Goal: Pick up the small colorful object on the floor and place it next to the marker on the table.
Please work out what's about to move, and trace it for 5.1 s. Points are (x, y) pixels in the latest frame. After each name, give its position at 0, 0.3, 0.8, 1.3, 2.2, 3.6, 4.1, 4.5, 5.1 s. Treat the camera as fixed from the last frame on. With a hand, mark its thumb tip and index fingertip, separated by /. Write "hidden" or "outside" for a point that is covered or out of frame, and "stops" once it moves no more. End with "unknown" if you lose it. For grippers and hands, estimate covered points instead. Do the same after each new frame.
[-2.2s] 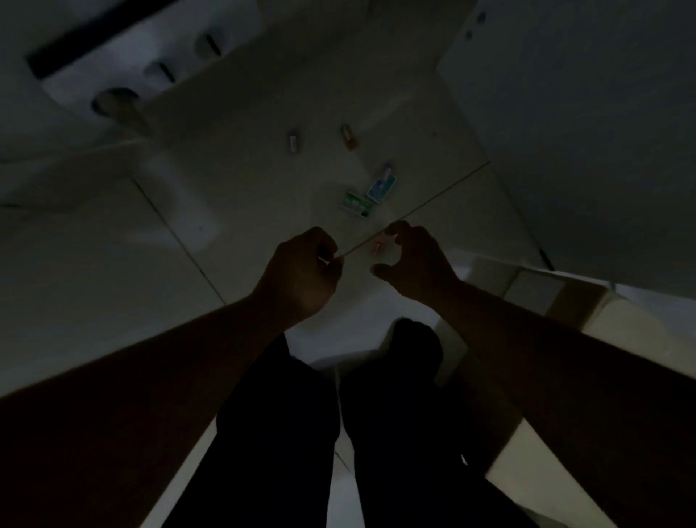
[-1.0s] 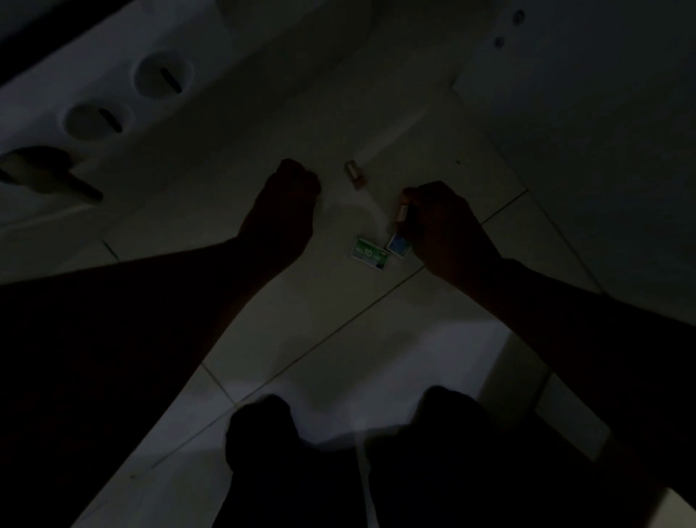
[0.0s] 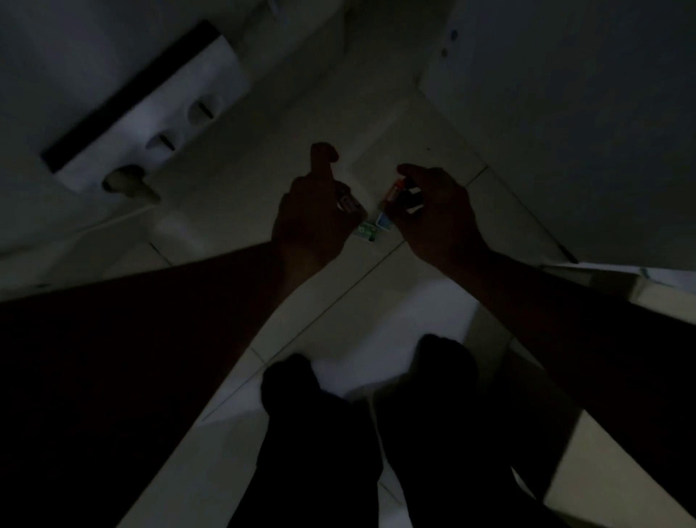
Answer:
small brown cylinder: (356, 194) (363, 211) hidden hidden hidden hidden hidden hidden hidden
small orange cylinder: (394, 192) (404, 180) hidden hidden hidden hidden hidden hidden hidden
left hand: (364, 212)/(339, 155) (392, 226)/(324, 134) unknown
right hand: (386, 207)/(402, 168) (387, 200)/(417, 151) unknown

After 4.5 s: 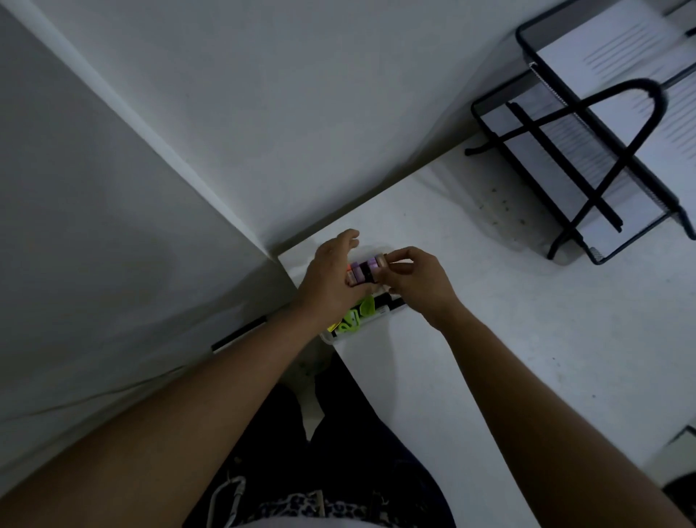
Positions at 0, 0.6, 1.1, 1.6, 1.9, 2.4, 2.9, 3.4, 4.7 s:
small green staple box: (296, 375) (296, 375) (296, 375) (296, 375) (296, 375) (296, 375) (296, 375) hidden (242, 394)
small blue staple box: (310, 369) (310, 369) (310, 369) (310, 369) (310, 369) (310, 369) (310, 369) (314, 373) (264, 416)
left hand: (377, 286)/(359, 234) (335, 288)/(321, 262) (316, 302)/(301, 274) (256, 363)/(252, 333) (229, 410)/(229, 384) (263, 386)/(265, 372) (296, 380)/(291, 367) (307, 376)/(302, 362) (237, 408)/(237, 391)
right hand: (374, 265)/(384, 262) (371, 279)/(373, 265) (376, 271)/(376, 258) (357, 323)/(360, 314) (274, 404)/(278, 395) (302, 393)/(305, 386) (310, 378)/(315, 361) (314, 374)/(317, 361) (259, 421)/(273, 398)

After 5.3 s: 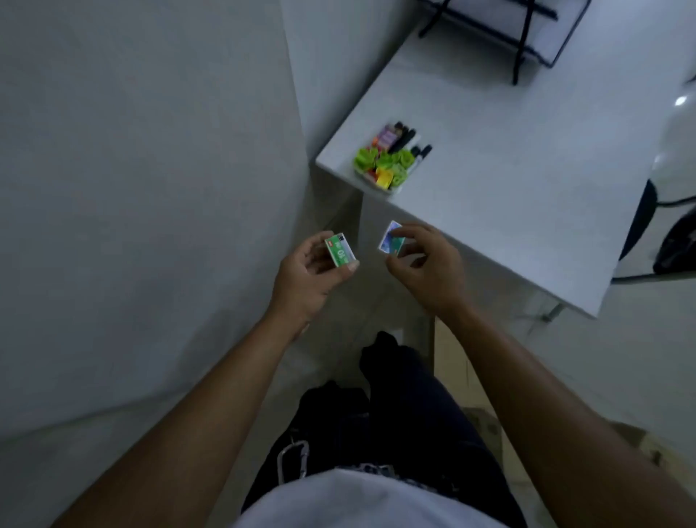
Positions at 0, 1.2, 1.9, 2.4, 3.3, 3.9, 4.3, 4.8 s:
small green staple box: (340, 250) (389, 116) (410, 114) (421, 132) stops
small blue staple box: (393, 238) (406, 127) (400, 124) stops
left hand: (354, 268)/(336, 239) (404, 116)/(379, 109) (422, 122)/(403, 106) (388, 126)/(383, 119) (409, 151)/(408, 126) (400, 159)/(410, 129) (403, 153)/(411, 132) (390, 152)/(382, 138)
right hand: (389, 260)/(390, 237) (423, 138)/(406, 123) (418, 112)/(415, 112) (429, 127)/(425, 128) (430, 130)/(434, 131) (429, 133)/(433, 131) (421, 145)/(432, 132) (436, 138)/(445, 131)

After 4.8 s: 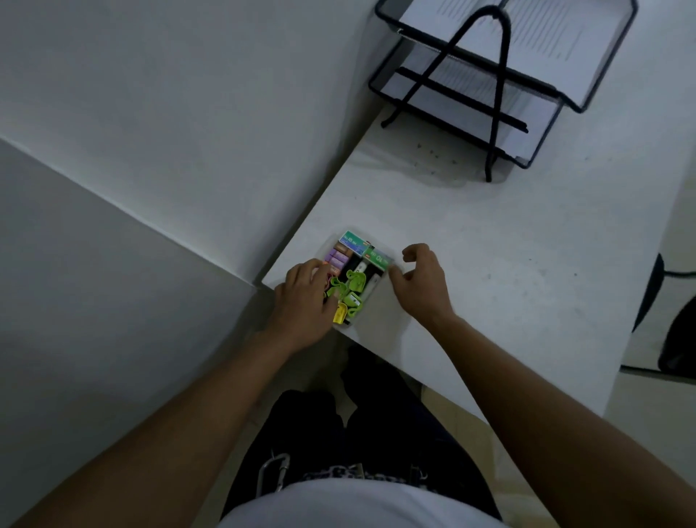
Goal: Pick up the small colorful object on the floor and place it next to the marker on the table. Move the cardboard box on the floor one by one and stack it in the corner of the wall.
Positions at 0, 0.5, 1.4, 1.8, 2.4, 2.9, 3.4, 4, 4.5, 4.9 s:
left hand: (335, 290)/(329, 267) (383, 367)/(391, 343) outside outside outside (524, 513)/(480, 510) outside outside outside unknown
right hand: (390, 266)/(402, 254) (447, 367)/(452, 363) outside outside outside (581, 522)/(591, 521) outside outside outside outside

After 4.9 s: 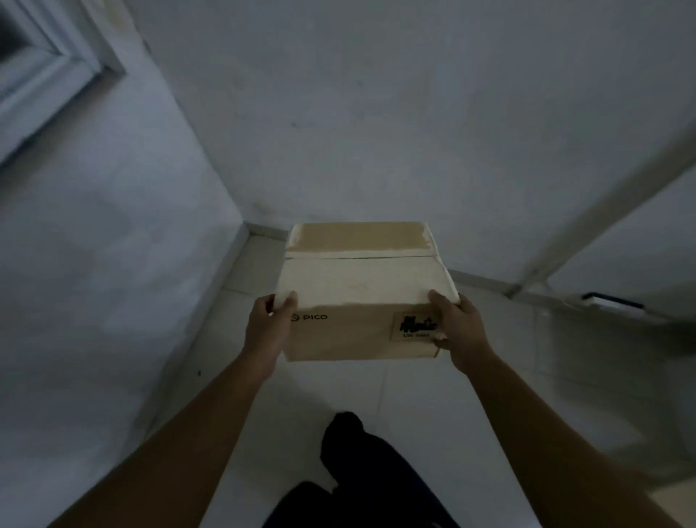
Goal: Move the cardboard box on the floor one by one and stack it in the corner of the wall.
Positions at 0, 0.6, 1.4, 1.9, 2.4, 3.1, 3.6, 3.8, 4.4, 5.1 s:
PICO cardboard box with torn white top: (363, 290) (243, 214) (263, 216) (266, 247) stops
left hand: (293, 292)/(283, 296) (170, 195)/(171, 207) (219, 198)/(213, 205) (232, 243)/(221, 248) (237, 255)/(237, 259) (266, 235)/(267, 235) (343, 269)/(349, 263) (393, 318)/(403, 311) outside outside
right hand: (433, 292)/(437, 293) (281, 209)/(290, 213) (288, 209)/(295, 214) (282, 253)/(283, 249) (273, 266)/(287, 268) (285, 248)/(292, 252) (359, 292)/(364, 301) (410, 355)/(415, 364) outside outside

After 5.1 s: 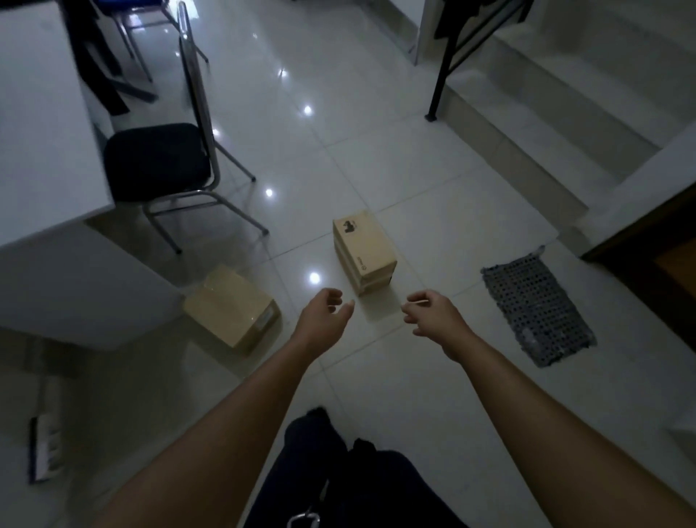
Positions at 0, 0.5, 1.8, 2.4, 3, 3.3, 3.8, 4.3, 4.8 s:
PICO cardboard box with clear tape: (364, 251) (364, 251) (366, 253) (350, 241) (325, 394) outside outside outside outside
left hand: (354, 300)/(342, 291) (344, 207)/(338, 211) (347, 262)/(362, 269) (331, 261)/(337, 263) (348, 497)/(346, 514) outside outside unknown
right hand: (401, 302)/(406, 302) (391, 218)/(395, 219) (357, 220)/(359, 212) (352, 160)/(362, 183) (334, 318)/(336, 320) outside outside outside outside

